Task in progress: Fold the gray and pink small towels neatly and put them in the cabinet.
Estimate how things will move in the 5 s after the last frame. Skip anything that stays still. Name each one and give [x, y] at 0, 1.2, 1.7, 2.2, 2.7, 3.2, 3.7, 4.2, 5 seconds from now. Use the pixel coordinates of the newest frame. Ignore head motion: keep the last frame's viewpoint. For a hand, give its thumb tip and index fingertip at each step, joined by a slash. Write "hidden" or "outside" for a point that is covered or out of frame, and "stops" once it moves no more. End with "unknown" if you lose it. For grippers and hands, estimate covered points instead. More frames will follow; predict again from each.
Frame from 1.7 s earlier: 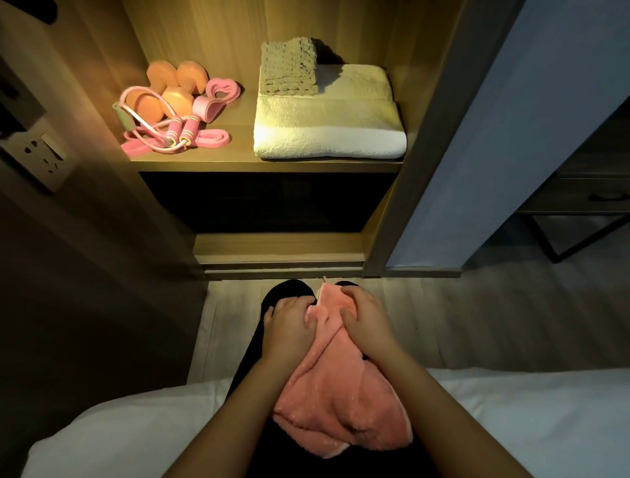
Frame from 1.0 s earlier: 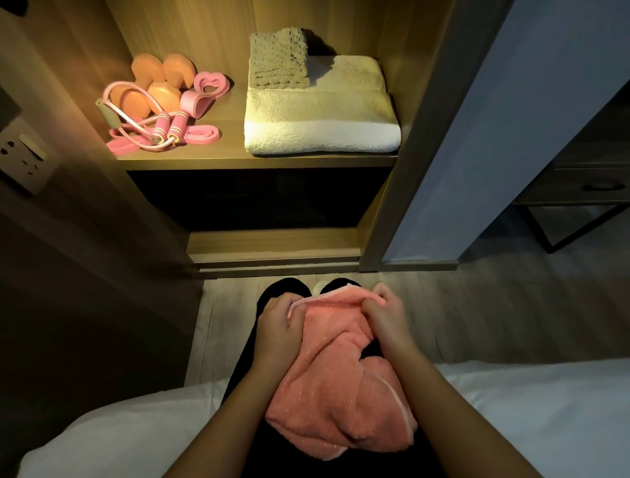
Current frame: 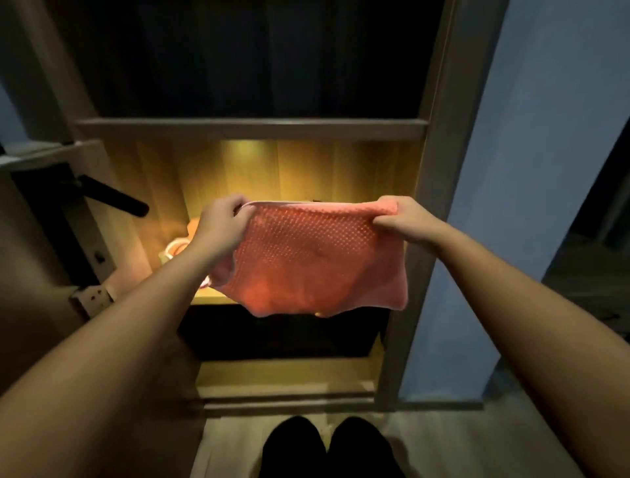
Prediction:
pink small towel: [315, 258] [329, 296] [300, 287] [322, 280] [322, 280] [316, 362] outside outside outside
left hand: [252, 204]/[255, 214] [279, 208]/[287, 217] [306, 204]/[303, 216] [259, 201]/[255, 210] [216, 172]/[236, 178] [153, 246]/[200, 234] [253, 417]/[259, 426] [263, 450]/[265, 462] [249, 424]/[251, 430]
right hand: [369, 219]/[368, 219] [339, 231]/[336, 232] [332, 196]/[330, 206] [419, 157]/[405, 166] [442, 158]/[426, 168] [478, 215]/[430, 214] [394, 420]/[386, 427] [391, 450]/[390, 458] [399, 419]/[395, 422]

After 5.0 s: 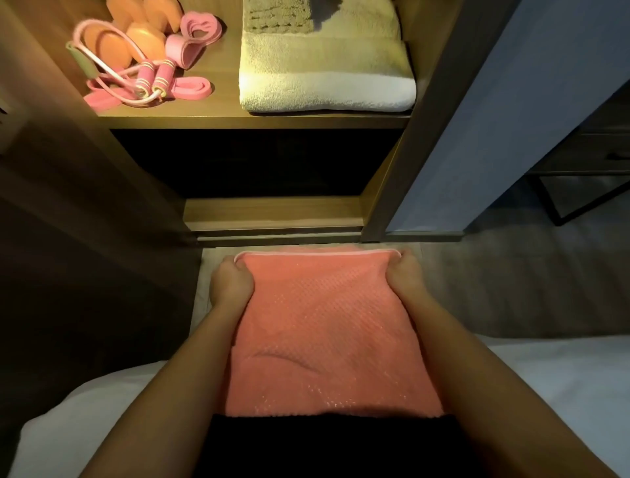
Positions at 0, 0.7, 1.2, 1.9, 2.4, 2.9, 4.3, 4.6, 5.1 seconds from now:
pink small towel: [328, 337] [328, 334] [326, 288] [330, 122] [325, 129] [322, 123] [324, 327] [321, 296] [321, 290]
left hand: [237, 258]/[241, 262] [259, 258]/[264, 261] [237, 199]/[232, 201] outside/[179, 6] outside/[168, 11] [191, 20]/[199, 50] [218, 301]/[213, 314] [227, 250]/[231, 260] [244, 260]/[246, 269]
right hand: [395, 253]/[389, 255] [382, 254]/[376, 257] [416, 206]/[415, 209] [496, 39]/[485, 40] [488, 12]/[470, 34] [462, 35]/[448, 58] [429, 307]/[427, 314] [411, 252]/[405, 262] [396, 256]/[394, 268]

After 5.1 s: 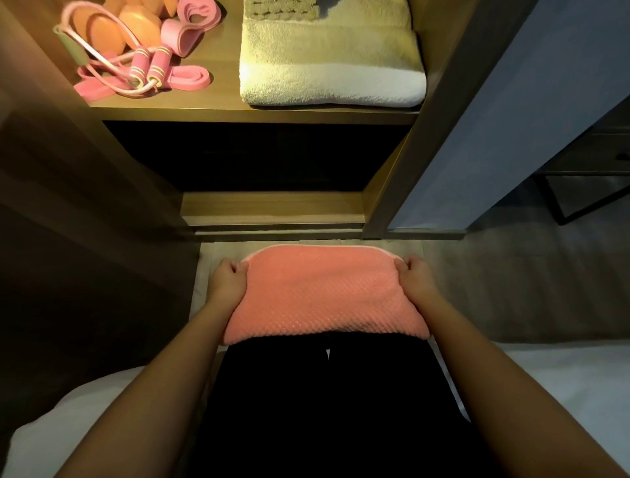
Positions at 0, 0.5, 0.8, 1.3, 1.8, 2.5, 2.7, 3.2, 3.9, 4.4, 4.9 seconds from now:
pink small towel: [323, 293] [325, 294] [328, 279] [335, 319] [330, 318] [328, 293] [326, 293] [323, 289] [324, 305] [327, 320] [328, 312]
left hand: [243, 260]/[245, 269] [255, 256]/[258, 263] [228, 234]/[235, 240] [220, 265]/[231, 273] [232, 264]/[238, 278] [229, 266]/[229, 278] [234, 265]/[236, 280] [231, 254]/[232, 268] [232, 277]/[232, 302] [235, 278]/[233, 298] [231, 258]/[235, 271]
right hand: [400, 259]/[398, 271] [396, 255]/[391, 263] [422, 234]/[417, 242] [450, 265]/[435, 274] [421, 269]/[417, 284] [428, 262]/[424, 269] [417, 268]/[414, 281] [414, 261]/[406, 274] [405, 272]/[403, 288] [416, 287]/[414, 306] [423, 270]/[412, 281]

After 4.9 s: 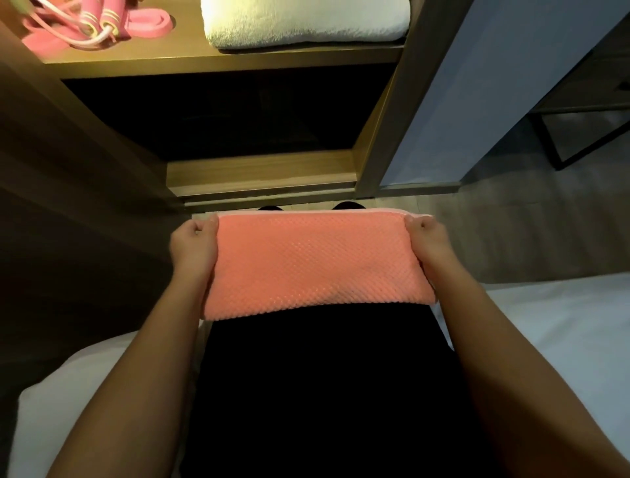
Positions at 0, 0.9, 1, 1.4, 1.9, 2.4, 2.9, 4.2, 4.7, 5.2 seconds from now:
pink small towel: [317, 261] [311, 249] [309, 258] [313, 260] [314, 263] [313, 261] [309, 249] [305, 241] [313, 227] [307, 231]
left hand: [214, 213]/[219, 227] [190, 242]/[200, 260] [192, 257]/[203, 279] [214, 239]/[229, 268] [221, 238]/[234, 257] [217, 229]/[226, 241] [217, 226]/[229, 245] [200, 205]/[214, 215] [284, 180]/[288, 185] [298, 192]/[303, 190]
right hand: [411, 212]/[401, 225] [417, 221]/[412, 231] [413, 230]/[408, 241] [396, 219]/[394, 241] [398, 223]/[395, 239] [396, 214]/[388, 228] [391, 208]/[384, 226] [393, 197]/[386, 197] [337, 192]/[337, 177] [327, 194]/[311, 191]

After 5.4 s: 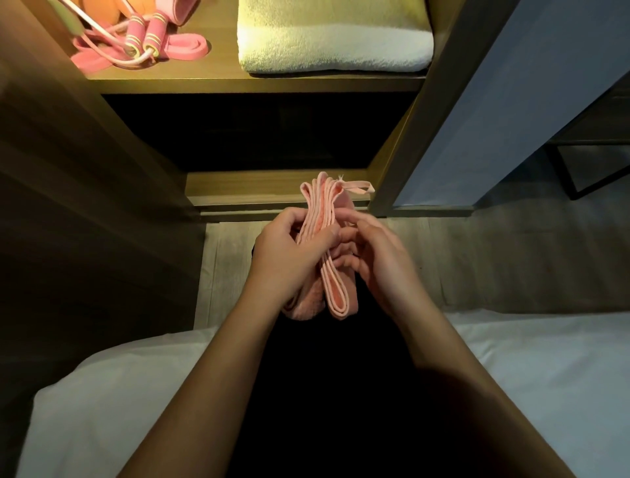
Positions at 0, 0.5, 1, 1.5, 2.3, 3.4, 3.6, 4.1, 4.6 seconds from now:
pink small towel: [329, 251] [315, 257] [298, 234] [278, 239] [259, 243] [273, 215] [277, 223] [254, 219] [271, 225]
left hand: [333, 223]/[322, 212] [294, 225]/[299, 215] [305, 186]/[273, 178] [259, 171]/[244, 175] [252, 182]/[251, 181] [209, 170]/[222, 174] [217, 172]/[229, 175] [196, 178]/[207, 179] [230, 184]/[238, 191]
right hand: [353, 218]/[329, 212] [344, 231]/[328, 230] [358, 232]/[358, 192] [326, 265]/[318, 259] [343, 216]/[337, 182] [335, 235]/[322, 223] [328, 237]/[317, 235] [335, 248]/[331, 234] [289, 283]/[286, 264]

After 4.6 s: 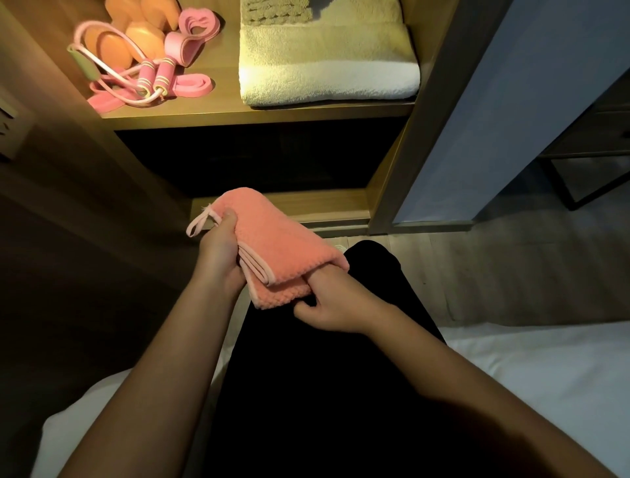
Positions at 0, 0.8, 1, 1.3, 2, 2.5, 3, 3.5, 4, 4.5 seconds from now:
pink small towel: [274, 246] [283, 248] [270, 224] [260, 216] [311, 254] [317, 259] [329, 245] [324, 237] [337, 154] [382, 14]
left hand: [234, 210]/[242, 215] [231, 211]/[236, 211] [211, 195]/[214, 193] [227, 171]/[228, 163] [266, 200]/[275, 197] [272, 202]/[277, 212] [292, 220]/[286, 230] [292, 222]/[287, 216] [304, 148]/[298, 139] [347, 3]/outside
right hand: [292, 302]/[289, 284] [311, 297]/[308, 276] [328, 296]/[330, 247] [338, 287]/[346, 237] [342, 219]/[341, 206] [358, 203]/[347, 227] [357, 225]/[364, 221] [347, 233]/[363, 221] [386, 163]/[381, 159] [417, 34]/[416, 25]

